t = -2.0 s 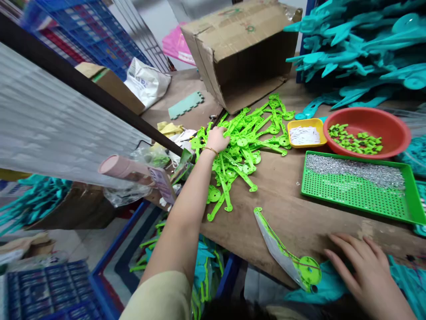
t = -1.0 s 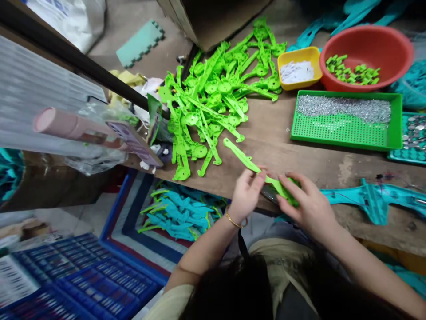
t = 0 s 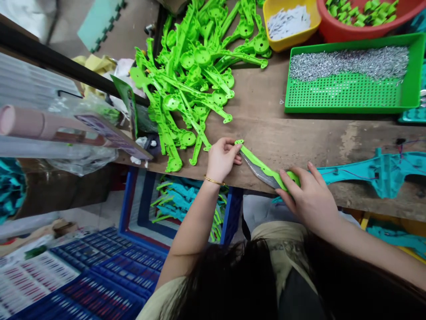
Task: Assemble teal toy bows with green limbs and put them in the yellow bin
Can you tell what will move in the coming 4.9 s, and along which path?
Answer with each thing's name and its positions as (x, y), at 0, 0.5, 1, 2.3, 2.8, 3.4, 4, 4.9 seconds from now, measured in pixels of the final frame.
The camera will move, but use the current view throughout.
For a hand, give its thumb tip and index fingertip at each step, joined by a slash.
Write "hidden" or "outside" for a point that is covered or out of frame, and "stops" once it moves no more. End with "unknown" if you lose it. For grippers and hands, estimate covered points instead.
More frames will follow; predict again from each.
teal toy bow body: (386, 171) (386, 171) (386, 171) (401, 153) (397, 164) (403, 153) (421, 159) (375, 158)
green limb cover half: (265, 169) (269, 165) (274, 166) (262, 157) (263, 164) (275, 160) (266, 165) (274, 144)
green limb half with translucent blade: (261, 175) (260, 175) (260, 175) (247, 171) (246, 177) (250, 179) (250, 176) (242, 147)
left hand: (242, 144)/(237, 143) (243, 145)/(236, 143) (245, 146)/(235, 144) (242, 150)/(235, 147) (269, 183)/(266, 173) (245, 163)/(243, 157) (221, 143)/(227, 146) (274, 173)/(266, 169)
right hand: (280, 190)/(280, 173) (280, 189)/(279, 172) (281, 190)/(281, 172) (240, 162)/(241, 164) (268, 186)/(267, 182) (267, 186)/(269, 183) (265, 173)/(273, 172) outside

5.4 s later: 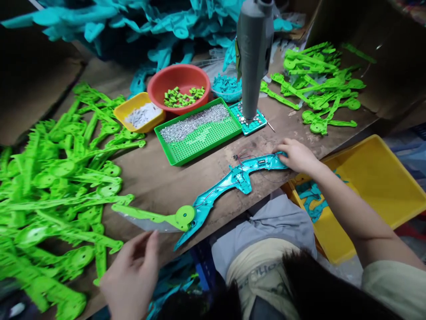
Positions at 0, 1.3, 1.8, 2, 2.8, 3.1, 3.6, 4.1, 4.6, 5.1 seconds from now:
green limb half with round hub: (333, 123) (333, 123) (333, 123) (333, 123) (343, 114) (334, 96) (292, 138) (293, 141) (307, 129) (307, 129)
thin red and blue wire with LED: (272, 157) (298, 166) (283, 103) (295, 108) (350, 175) (326, 172) (304, 171) (298, 170) (322, 152) (304, 135)
left hand: (161, 231)/(155, 230) (227, 188)/(227, 188) (226, 190)/(227, 187) (224, 192)/(224, 187) (331, 120)/(330, 118) (317, 92)/(308, 100) (288, 159)/(289, 151) (287, 162)/(291, 154) (319, 139)/(317, 142) (303, 132)/(302, 135)
right hand: (280, 155)/(274, 153) (318, 164)/(320, 166) outside (350, 20)/(357, 19) (383, 156)/(373, 162) (345, 164)/(337, 167) (311, 161)/(308, 162) (305, 159)/(302, 161) (314, 152)/(312, 153) (313, 133)/(310, 130)

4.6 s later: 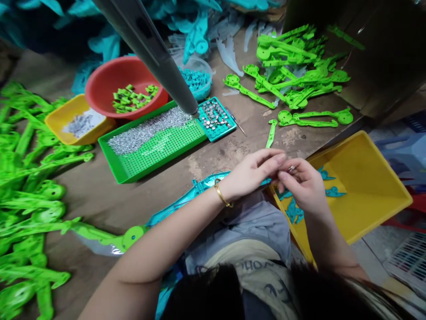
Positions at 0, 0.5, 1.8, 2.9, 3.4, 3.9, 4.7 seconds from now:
green limb half with round hub: (270, 142) (270, 142) (269, 140) (267, 158) (266, 159) (267, 159) (265, 162)
thin red and blue wire with LED: (288, 171) (274, 146) (269, 142) (262, 155) (262, 155) (265, 155) (264, 165)
left hand: (282, 158)/(284, 156) (273, 141)/(272, 145) (265, 150)/(266, 151) (254, 160)/(261, 157) (254, 155)/(259, 155) (262, 160)/(260, 163) (260, 169)/(260, 167)
right hand: (279, 171)/(278, 170) (281, 145)/(281, 140) (275, 143)/(267, 137) (268, 153)/(264, 153) (267, 153)/(263, 152) (268, 153)/(265, 154) (268, 165)/(266, 166)

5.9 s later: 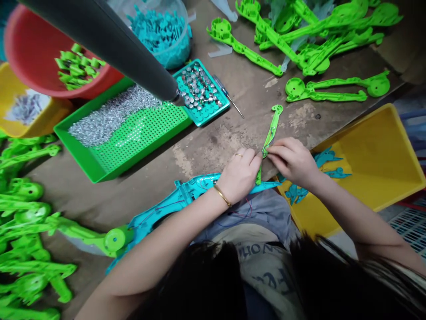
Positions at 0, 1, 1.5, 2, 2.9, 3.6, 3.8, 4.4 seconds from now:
thin red and blue wire with LED: (264, 155) (262, 155) (263, 154) (251, 197) (250, 201) (250, 199) (250, 198) (256, 159)
left hand: (257, 163)/(261, 156) (256, 162)/(261, 154) (261, 163)/(259, 159) (262, 165)/(260, 158) (263, 163)/(260, 159) (263, 164)/(260, 162) (263, 164)/(260, 161) (251, 172)/(248, 172)
right hand: (270, 157)/(264, 154) (265, 153)/(266, 153) (269, 160)/(262, 154) (267, 140)/(269, 138) (274, 144)/(268, 136) (268, 138)/(269, 135) (269, 138)/(269, 132) (268, 150)/(265, 148)

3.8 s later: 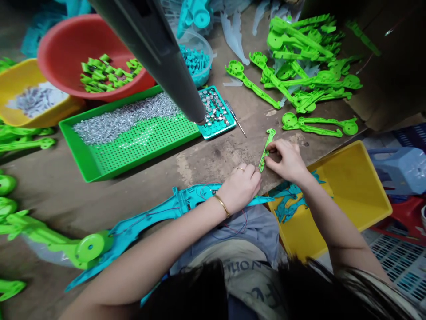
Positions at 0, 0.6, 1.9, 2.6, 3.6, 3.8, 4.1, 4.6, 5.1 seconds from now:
teal toy bow body: (184, 199) (185, 206) (183, 207) (178, 206) (189, 209) (189, 210) (189, 211) (190, 207) (192, 209)
green limb half with round hub: (263, 162) (260, 171) (258, 170) (258, 171) (254, 176) (253, 178) (253, 178) (252, 177) (228, 187)
thin red and blue wire with LED: (245, 212) (255, 175) (244, 189) (226, 194) (207, 210) (207, 210) (206, 211) (207, 193) (205, 216)
left hand: (260, 180)/(256, 177) (250, 186)/(246, 186) (237, 200)/(240, 200) (215, 198)/(217, 194) (209, 186)/(218, 185) (209, 189)/(218, 186) (212, 194)/(220, 186) (191, 200)/(203, 190) (193, 200)/(201, 192)
right hand: (266, 158)/(266, 152) (266, 168)/(263, 166) (253, 177)/(252, 172) (243, 187)/(242, 183) (229, 192)/(229, 189) (229, 193)/(229, 192) (230, 194)/(230, 194) (231, 193)/(232, 193) (212, 223)/(219, 217)

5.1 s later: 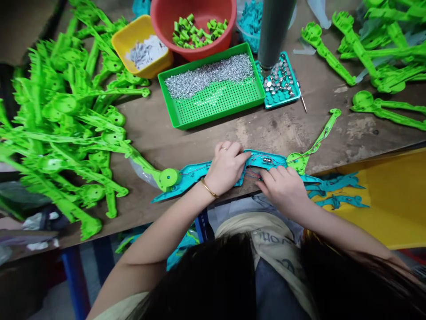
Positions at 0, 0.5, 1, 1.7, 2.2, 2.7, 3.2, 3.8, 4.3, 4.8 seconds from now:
teal toy bow body: (238, 169) (240, 167) (241, 164) (244, 163) (243, 162) (244, 162) (243, 161) (244, 161) (240, 162) (238, 162)
thin red and blue wire with LED: (253, 175) (255, 164) (252, 151) (251, 153) (251, 156) (254, 156) (253, 155) (253, 153) (244, 152) (245, 154)
left hand: (247, 158)/(251, 155) (246, 159)/(251, 155) (248, 164)/(251, 155) (246, 161)/(247, 160) (246, 163)/(248, 162) (246, 163)/(248, 162) (246, 163)/(248, 162) (246, 164)/(249, 162) (245, 163)/(250, 161) (245, 169)/(248, 159)
right hand: (259, 183)/(264, 180) (265, 171)/(266, 169) (257, 147)/(261, 147) (257, 147)/(253, 147) (251, 153)/(256, 156) (259, 152)/(261, 150) (256, 153)/(258, 151) (260, 148)/(263, 150) (246, 152)/(241, 154) (250, 151)/(241, 151)

